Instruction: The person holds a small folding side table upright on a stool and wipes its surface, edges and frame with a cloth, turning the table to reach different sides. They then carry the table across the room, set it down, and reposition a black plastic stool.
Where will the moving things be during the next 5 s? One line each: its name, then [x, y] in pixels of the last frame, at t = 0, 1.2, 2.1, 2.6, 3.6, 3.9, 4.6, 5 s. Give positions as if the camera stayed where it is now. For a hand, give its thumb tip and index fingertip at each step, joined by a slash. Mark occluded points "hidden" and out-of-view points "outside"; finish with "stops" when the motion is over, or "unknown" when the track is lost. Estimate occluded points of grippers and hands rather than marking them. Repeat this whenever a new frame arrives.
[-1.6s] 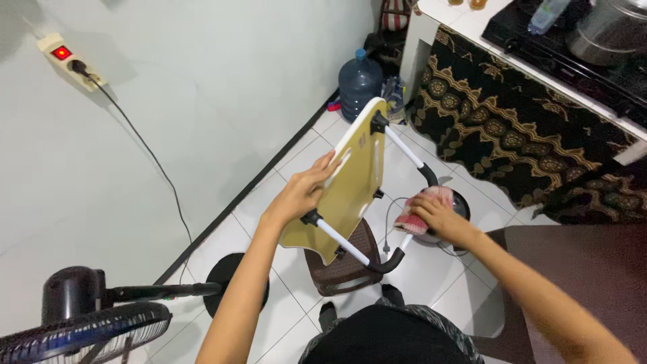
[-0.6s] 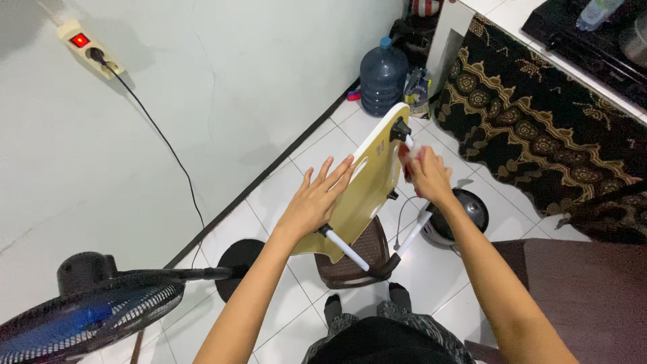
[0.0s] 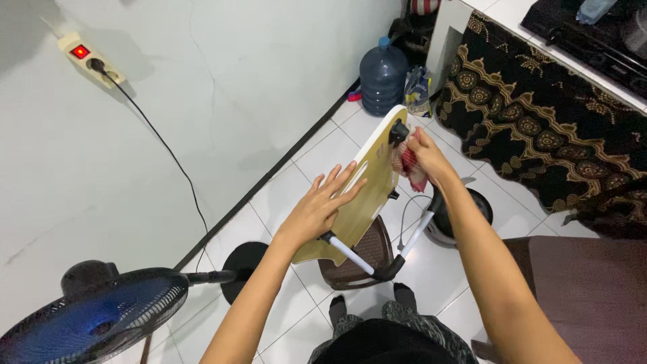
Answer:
small yellow folding table: [359, 192] [365, 196] [360, 215] [362, 210] [379, 176] [378, 172] [365, 190] [357, 194]
pink checkered cloth: [408, 164] [432, 137] [374, 152] [386, 139] [410, 183] [410, 159] [393, 166] [372, 190]
left hand: [329, 205]/[364, 179] [331, 205]/[364, 179] [341, 217]/[368, 184] [341, 216]/[372, 187] [349, 209]/[361, 168] [348, 206]/[359, 164] [351, 211]/[358, 177] [348, 208]/[358, 179]
right hand: [407, 137]/[404, 138] [435, 135]/[438, 121] [383, 177]/[368, 156] [396, 170]/[374, 148] [408, 164]/[404, 164] [416, 143]/[407, 135] [384, 198]/[372, 178] [370, 220]/[351, 200]

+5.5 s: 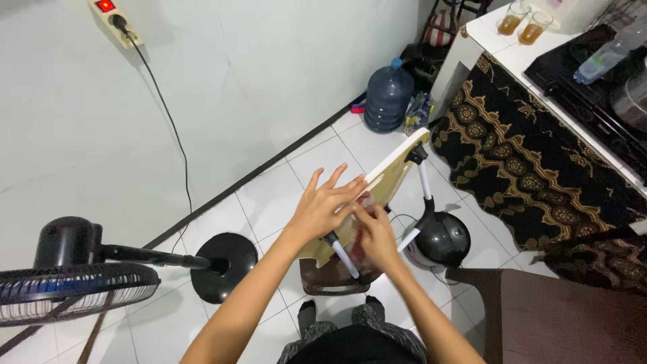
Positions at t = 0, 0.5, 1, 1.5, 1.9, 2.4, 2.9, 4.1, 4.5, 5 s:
small yellow folding table: [369, 197] [361, 204] [368, 197] [357, 204] [361, 202] [356, 212] [363, 208] [361, 197] [369, 194] [367, 201]
pink checkered cloth: [362, 227] [375, 175] [372, 182] [421, 140] [333, 204] [407, 149] [416, 156] [323, 210] [304, 217] [325, 258]
left hand: [353, 208]/[367, 182] [354, 216]/[340, 173] [350, 213]/[335, 164] [324, 234]/[302, 200] [315, 235]/[292, 199] [322, 237]/[325, 215] [322, 235]/[325, 216] [291, 234]/[274, 197] [362, 197]/[373, 160] [348, 195]/[376, 163]
right hand: [364, 222]/[351, 203] [374, 206]/[354, 188] [369, 219]/[349, 197] [410, 171]/[395, 149] [328, 249]/[300, 224] [402, 178]/[379, 154] [431, 155]/[415, 130] [317, 256]/[292, 231] [305, 258]/[287, 234] [319, 294]/[301, 290]

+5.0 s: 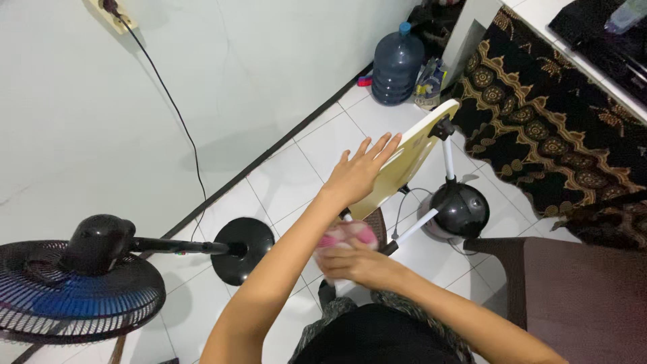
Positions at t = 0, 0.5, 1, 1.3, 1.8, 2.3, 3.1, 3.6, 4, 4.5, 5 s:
small yellow folding table: [389, 177] [394, 177] [387, 171] [389, 159] [349, 175] [370, 171] [346, 204] [337, 206] [342, 207] [341, 207] [347, 207]
pink checkered cloth: [347, 238] [452, 156] [425, 172] [446, 163] [422, 162] [407, 152] [349, 194] [337, 199] [260, 208] [374, 181] [337, 203]
left hand: [368, 171]/[398, 136] [378, 170]/[398, 134] [380, 170]/[396, 132] [377, 158]/[379, 130] [307, 182]/[306, 159] [288, 204]/[288, 191] [257, 231]/[255, 220] [253, 237]/[247, 225] [255, 238]/[252, 229] [253, 235]/[251, 230] [315, 228]/[305, 203]
right hand: [344, 274]/[325, 270] [453, 167]/[467, 140] [438, 169]/[442, 150] [454, 157]/[462, 138] [410, 146]/[410, 139] [353, 174]/[355, 163] [309, 215]/[311, 209] [296, 221]/[298, 215] [259, 232]/[239, 215] [372, 203]/[359, 189] [339, 223]/[323, 204]

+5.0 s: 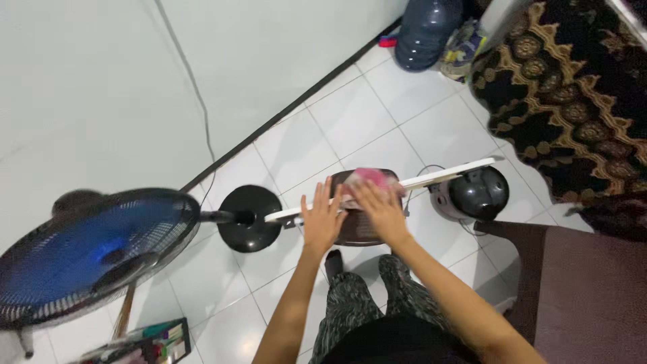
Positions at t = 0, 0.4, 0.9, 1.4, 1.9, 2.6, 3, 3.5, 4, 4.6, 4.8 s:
small yellow folding table: [384, 191] [385, 190] [387, 188] [381, 195] [386, 194] [389, 195] [381, 195] [381, 194] [381, 192] [375, 202] [383, 192]
pink checkered cloth: [371, 184] [453, 164] [480, 159] [413, 184] [482, 163] [495, 165] [426, 180] [420, 189] stops
left hand: [347, 211]/[339, 184] [348, 213]/[349, 188] [349, 212]/[350, 187] [352, 217]/[352, 191] [351, 215]/[349, 191] [354, 215]/[351, 189] [390, 198]/[393, 173] stops
right hand: [373, 206]/[359, 187] [441, 188]/[429, 160] [477, 178]/[469, 152] [400, 208]/[388, 184] [466, 187]/[462, 156] [478, 185]/[472, 154] [400, 202]/[402, 178] [547, 158]/[569, 135] [441, 183]/[444, 164] [502, 167]/[519, 143] [510, 186]/[532, 164]

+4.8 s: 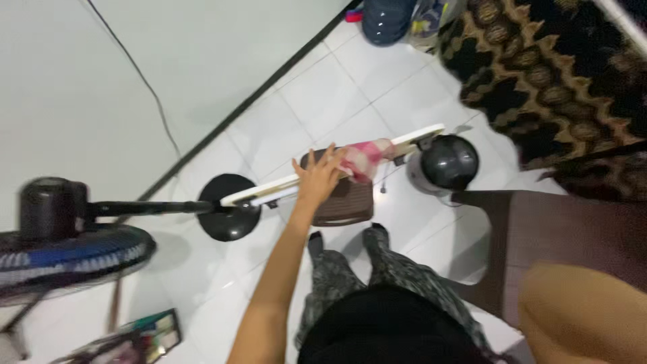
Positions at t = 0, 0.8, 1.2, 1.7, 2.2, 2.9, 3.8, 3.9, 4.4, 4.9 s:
small yellow folding table: [334, 167] [340, 168] [348, 165] [340, 158] [377, 93] [403, 139] [356, 151] [362, 149] [367, 150] [376, 142]
pink checkered cloth: [365, 159] [428, 139] [436, 146] [422, 136] [443, 15] [413, 112] [446, 110] [447, 115] [447, 106] [487, 125]
left hand: [340, 172]/[343, 151] [339, 175]/[337, 152] [350, 167]/[347, 143] [385, 143]/[377, 133] [311, 120]/[297, 111] [316, 153]/[311, 137] [278, 115]/[277, 97] [280, 116]/[284, 103] [349, 130]/[337, 102] [353, 124]/[354, 92]
right hand: [438, 150]/[455, 126] [436, 134]/[441, 119] [443, 143]/[443, 133] [425, 132]/[423, 122] [400, 48]/[413, 19] [361, 134]/[359, 113] [429, 122]/[425, 90] [451, 109]/[452, 80] [415, 132]/[414, 101] [480, 136]/[498, 115]

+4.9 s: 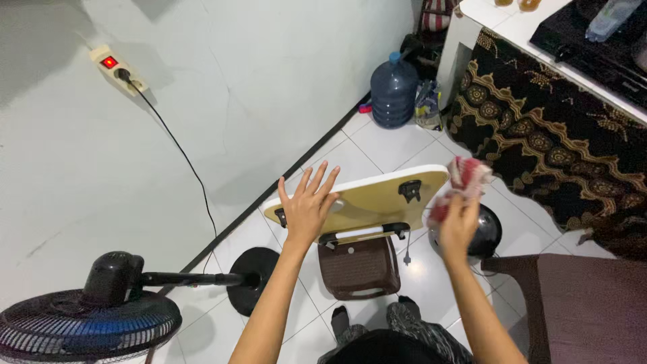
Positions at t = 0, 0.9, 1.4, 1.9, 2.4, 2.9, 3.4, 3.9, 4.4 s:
small yellow folding table: [359, 205] [356, 212] [357, 203] [359, 199] [344, 211] [343, 217] [267, 228] outside outside
pink checkered cloth: [462, 185] [419, 217] [426, 237] [384, 272] [354, 264] stops
left hand: [339, 193]/[336, 169] [338, 190]/[340, 182] [337, 191]/[340, 177] [337, 188]/[339, 176] [320, 199]/[320, 181] [309, 202]/[306, 195] [206, 227]/[196, 216] outside outside
right hand: [452, 194]/[465, 176] [425, 216]/[433, 193] [432, 223]/[433, 207] [377, 249]/[383, 243] [408, 208]/[423, 184] [360, 196]/[360, 183] [273, 204]/[271, 187] outside/[63, 357] outside

